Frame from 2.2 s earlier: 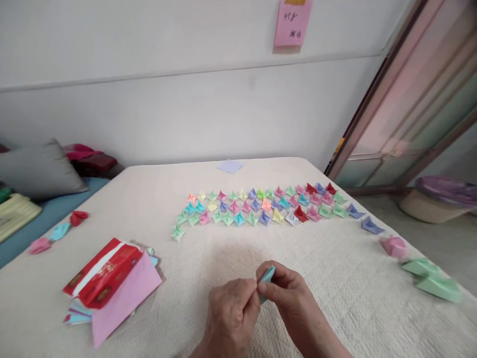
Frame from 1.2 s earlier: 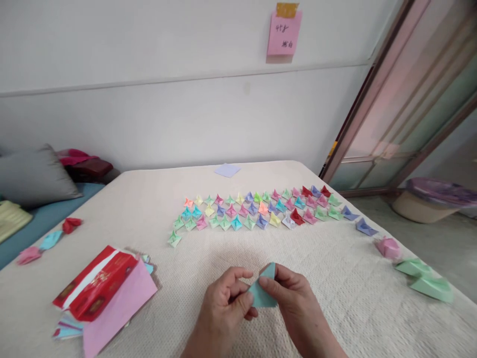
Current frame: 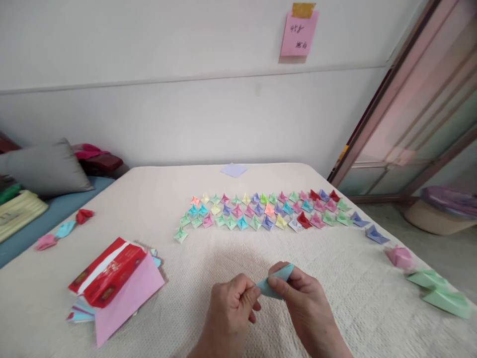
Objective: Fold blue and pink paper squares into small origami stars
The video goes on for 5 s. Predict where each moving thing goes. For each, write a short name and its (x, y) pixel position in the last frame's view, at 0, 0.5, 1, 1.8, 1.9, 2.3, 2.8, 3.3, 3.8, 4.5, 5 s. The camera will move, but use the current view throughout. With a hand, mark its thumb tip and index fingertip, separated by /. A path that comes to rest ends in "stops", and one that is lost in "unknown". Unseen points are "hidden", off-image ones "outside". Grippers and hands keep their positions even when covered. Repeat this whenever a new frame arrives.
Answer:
light blue origami paper: (274, 282) (274, 280) (266, 286) (254, 278) (253, 276) (248, 271) (247, 270) (259, 280) (258, 290) (261, 292) (261, 293)
left hand: (258, 283)/(258, 305) (263, 286)/(256, 295) (257, 283)/(257, 292) (249, 269)/(247, 286) (247, 268)/(246, 284) (243, 263)/(241, 277) (243, 261)/(243, 272) (250, 269)/(253, 292) (254, 281)/(256, 278) (258, 285)/(264, 296) (261, 289)/(260, 295)
right hand: (270, 277)/(274, 286) (269, 273)/(273, 281) (257, 278)/(261, 288) (252, 285)/(253, 281) (254, 279)/(255, 275) (277, 269)/(265, 277) (279, 271)/(270, 283) (264, 276)/(264, 280) (264, 283)/(263, 281) (267, 269)/(258, 277) (259, 285)/(265, 299)

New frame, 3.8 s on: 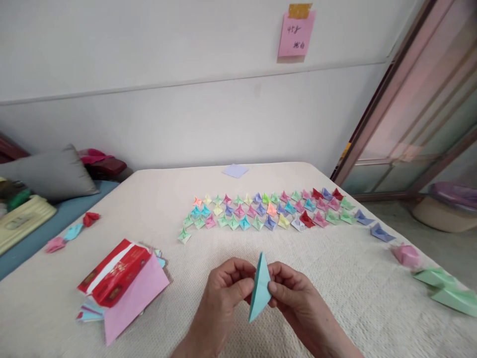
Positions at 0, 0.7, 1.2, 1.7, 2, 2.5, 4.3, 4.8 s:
light blue origami paper: (260, 287) (263, 289) (263, 291) (266, 282) (261, 280) (259, 280) (262, 280) (261, 276)
left hand: (256, 279)/(258, 276) (260, 283)/(266, 294) (264, 286)/(262, 293) (252, 282)/(249, 281) (255, 274)/(260, 283) (260, 295)/(258, 279) (260, 287)/(267, 305) (259, 290)/(251, 288)
right hand: (266, 281)/(265, 279) (269, 267)/(260, 276) (261, 283)/(267, 297) (274, 272)/(278, 268) (269, 277)/(273, 273) (264, 284)/(267, 265) unknown

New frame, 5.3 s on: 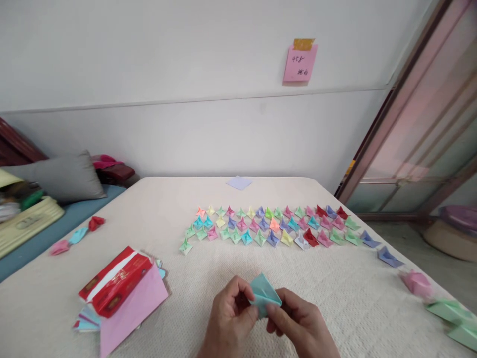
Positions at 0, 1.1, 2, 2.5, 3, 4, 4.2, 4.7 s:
light blue origami paper: (264, 294) (265, 300) (270, 295) (269, 295) (269, 297) (274, 292) (269, 291) (260, 288)
left hand: (261, 305)/(251, 303) (251, 289)/(250, 279) (263, 300)/(256, 277) (263, 305)/(252, 276) (264, 292)/(264, 307) (262, 318)/(278, 304) (259, 309)/(272, 311) (259, 299)/(255, 301)
right hand: (265, 301)/(265, 313) (260, 302)/(264, 317) (267, 294)/(271, 305) (265, 295)/(273, 313) (265, 298)/(273, 315) (272, 298)/(279, 308) (268, 293)/(270, 305) (263, 297)/(264, 304)

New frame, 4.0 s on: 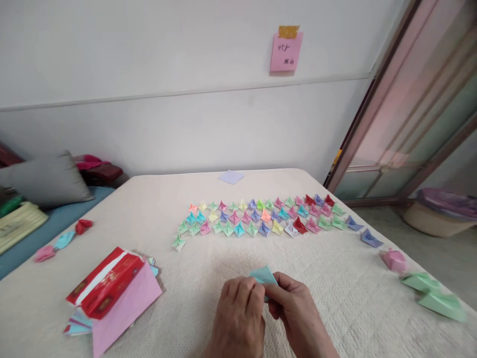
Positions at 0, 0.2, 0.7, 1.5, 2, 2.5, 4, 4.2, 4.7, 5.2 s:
light blue origami paper: (263, 279) (258, 279) (250, 277) (249, 288) (252, 296) (251, 299) (257, 302) stops
left hand: (252, 304)/(266, 290) (249, 296)/(262, 298) (249, 288)/(245, 290) (251, 294)/(248, 293) (254, 294)/(253, 298) (246, 288)/(258, 300) (249, 302)/(244, 297) (247, 299)/(242, 295) (243, 300)/(243, 299) (244, 296)/(246, 296)
right hand: (261, 285)/(268, 294) (257, 281)/(259, 292) (252, 285)/(254, 292) (251, 288)/(253, 294) (252, 292)/(251, 299) (261, 306)/(250, 299) (264, 304)/(263, 294) (264, 303)/(266, 305) (267, 300)/(261, 312) (266, 294)/(258, 300)

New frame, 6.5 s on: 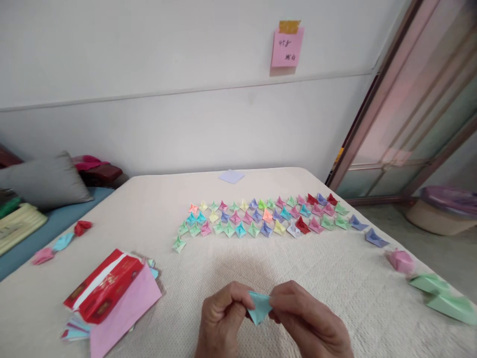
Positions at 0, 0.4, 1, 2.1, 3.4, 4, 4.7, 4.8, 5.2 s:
light blue origami paper: (259, 306) (259, 304) (263, 303) (263, 301) (254, 308) (256, 307) (259, 292) (256, 289) (255, 287)
left hand: (250, 298)/(256, 315) (255, 303)/(253, 306) (257, 301)/(253, 307) (256, 298)/(253, 297) (245, 288)/(230, 271) (257, 289)/(255, 300) (264, 293)/(262, 311) (261, 292)/(256, 311) (256, 289)/(253, 307)
right hand: (274, 308)/(268, 314) (273, 311)/(263, 311) (276, 297)/(273, 310) (268, 298)/(274, 315) (257, 301)/(260, 318) (260, 299)/(262, 315) (262, 286)/(266, 300) (261, 286)/(264, 300) (265, 289)/(269, 300)

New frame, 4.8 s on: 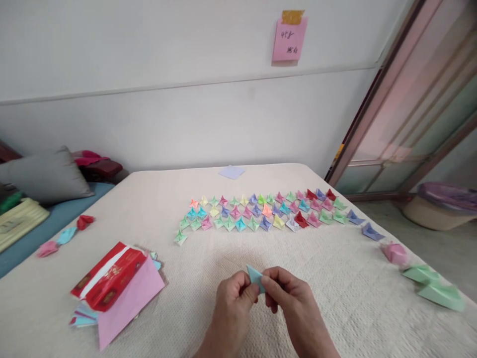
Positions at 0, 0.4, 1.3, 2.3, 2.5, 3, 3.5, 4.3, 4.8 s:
light blue origami paper: (256, 278) (255, 277) (266, 285) (257, 291) (257, 290) (254, 282) (259, 288) (258, 289) (262, 284)
left hand: (261, 282)/(256, 299) (256, 278)/(253, 296) (254, 280)/(257, 294) (259, 287)/(254, 293) (258, 287)/(252, 293) (258, 290)/(248, 272) (256, 287)/(258, 279) (253, 289)/(256, 291) (256, 280)/(258, 283)
right hand: (261, 276)/(264, 289) (265, 278)/(268, 288) (269, 282)/(272, 299) (260, 291)/(265, 295) (258, 289)/(263, 295) (256, 288)/(261, 301) (261, 282)/(270, 288) (261, 289)/(266, 297) (267, 294)/(269, 302)

